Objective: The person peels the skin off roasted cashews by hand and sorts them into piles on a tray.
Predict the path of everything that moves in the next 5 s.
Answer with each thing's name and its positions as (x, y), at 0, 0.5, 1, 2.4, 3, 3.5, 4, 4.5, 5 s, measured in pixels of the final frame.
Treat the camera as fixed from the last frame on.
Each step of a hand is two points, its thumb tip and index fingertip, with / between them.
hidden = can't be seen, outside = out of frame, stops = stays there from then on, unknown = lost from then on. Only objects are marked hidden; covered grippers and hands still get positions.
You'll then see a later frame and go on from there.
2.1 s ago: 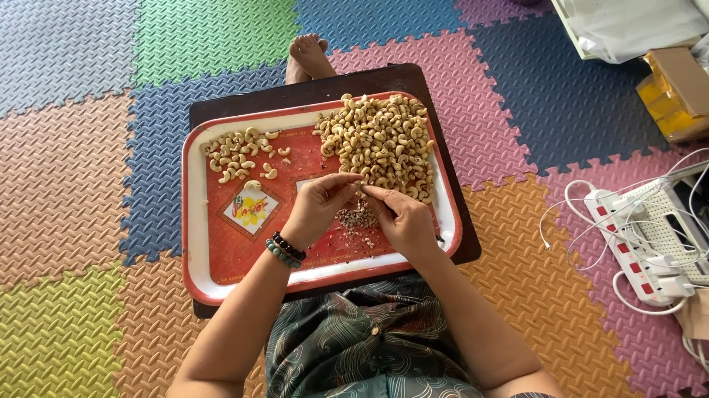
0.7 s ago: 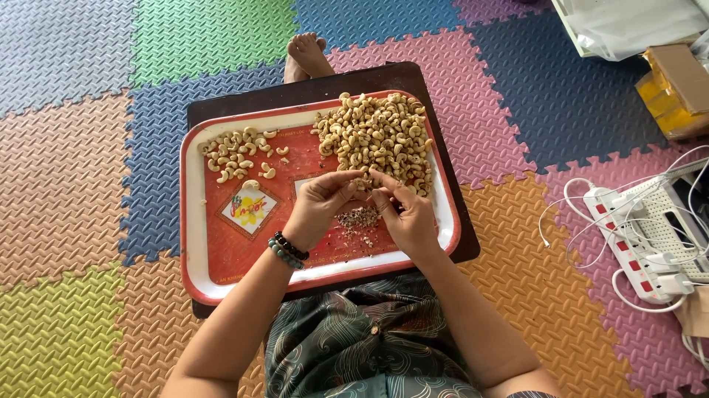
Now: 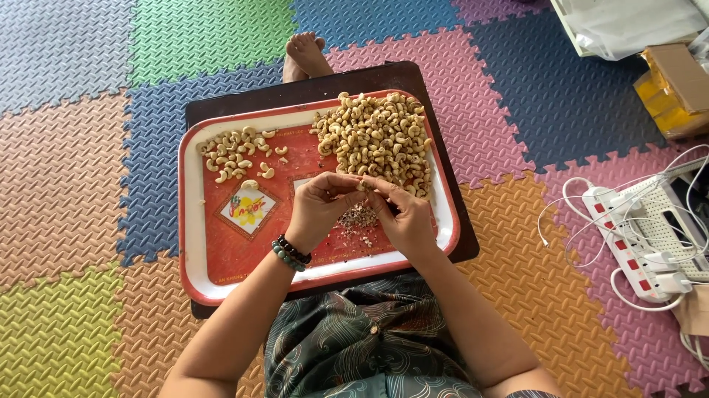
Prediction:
left hand: (362, 196)/(355, 182) (362, 192)/(354, 179) (361, 197)/(353, 185) (350, 185)/(355, 175) stops

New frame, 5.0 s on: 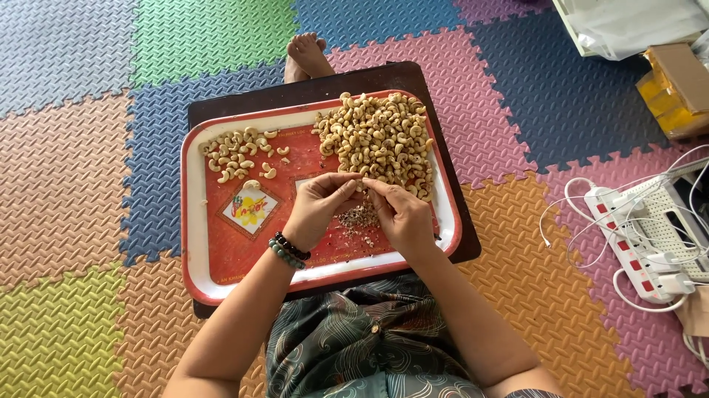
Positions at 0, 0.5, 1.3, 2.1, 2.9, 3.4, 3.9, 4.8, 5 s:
small dark peeling knife: (393, 208) (398, 208) (394, 208) (393, 208) (399, 204) (407, 202) (405, 204) (393, 208) (393, 208)
cashew: (360, 184) (361, 187) (363, 191) (360, 184) hidden hidden (202, 161) stops
cashew: hidden hidden hidden hidden hidden hidden (347, 197) (362, 184) (362, 184)
left hand: (351, 182)/(355, 176) (353, 183)/(357, 178) (355, 187)/(356, 185) (359, 187)/(357, 171) (310, 157)/(317, 166) (348, 187)/(354, 179) (354, 195)/(353, 188) (358, 194)/(355, 173) (360, 194)/(357, 173)
right hand: (372, 192)/(364, 181) (372, 192)/(361, 182) (367, 193)/(361, 184) (366, 195)/(363, 182) (379, 190)/(372, 176) (391, 186)/(387, 171) (389, 187)/(384, 173) (368, 195)/(364, 179) (368, 196)/(367, 181)

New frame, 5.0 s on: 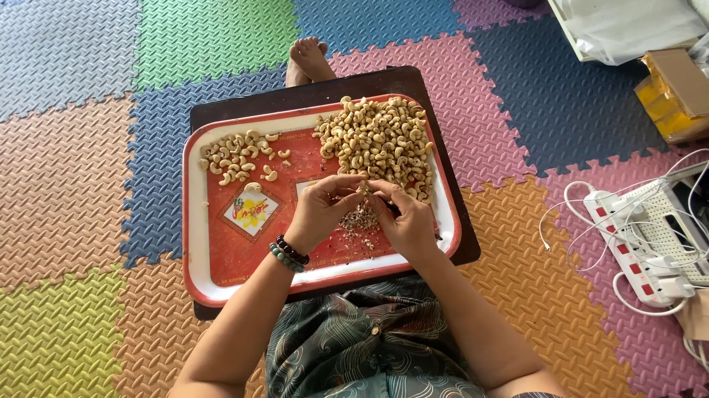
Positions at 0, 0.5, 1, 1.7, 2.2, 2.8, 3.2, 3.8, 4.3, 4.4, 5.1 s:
left hand: (361, 196)/(358, 176) (366, 198)/(361, 183) (357, 189)/(357, 180) (353, 187)/(355, 180) (351, 182)/(354, 176) (356, 193)/(358, 176) stops

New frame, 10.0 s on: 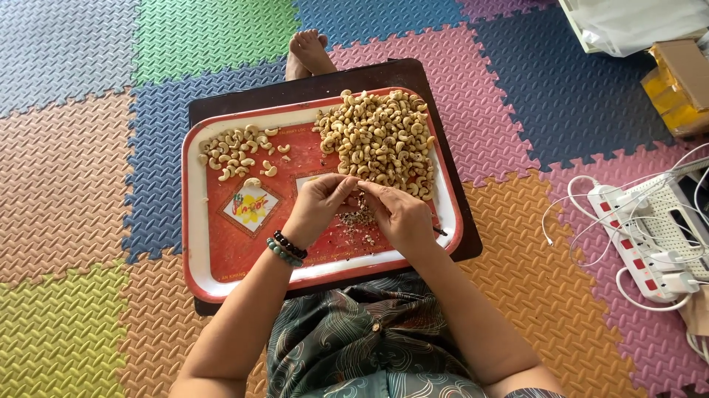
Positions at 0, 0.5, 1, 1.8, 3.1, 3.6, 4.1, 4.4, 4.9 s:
cashew: hidden hidden hidden (343, 158) (359, 185) (362, 185) (363, 181) (361, 182) hidden
left hand: (349, 179)/(356, 180) (347, 178)/(356, 183) (360, 192)/(354, 173) (345, 171)/(342, 151) (349, 184)/(352, 173) (360, 196)/(357, 176) (355, 189)/(357, 170) (352, 190)/(357, 170) (281, 151)/(233, 128)
right hand: (365, 197)/(359, 184) (368, 194)/(360, 185) (372, 191)/(366, 178) (381, 188)/(373, 176) (369, 199)/(361, 181) (367, 195)/(362, 178) (375, 190)/(368, 178) (368, 192)/(363, 179) (376, 192)/(368, 183)

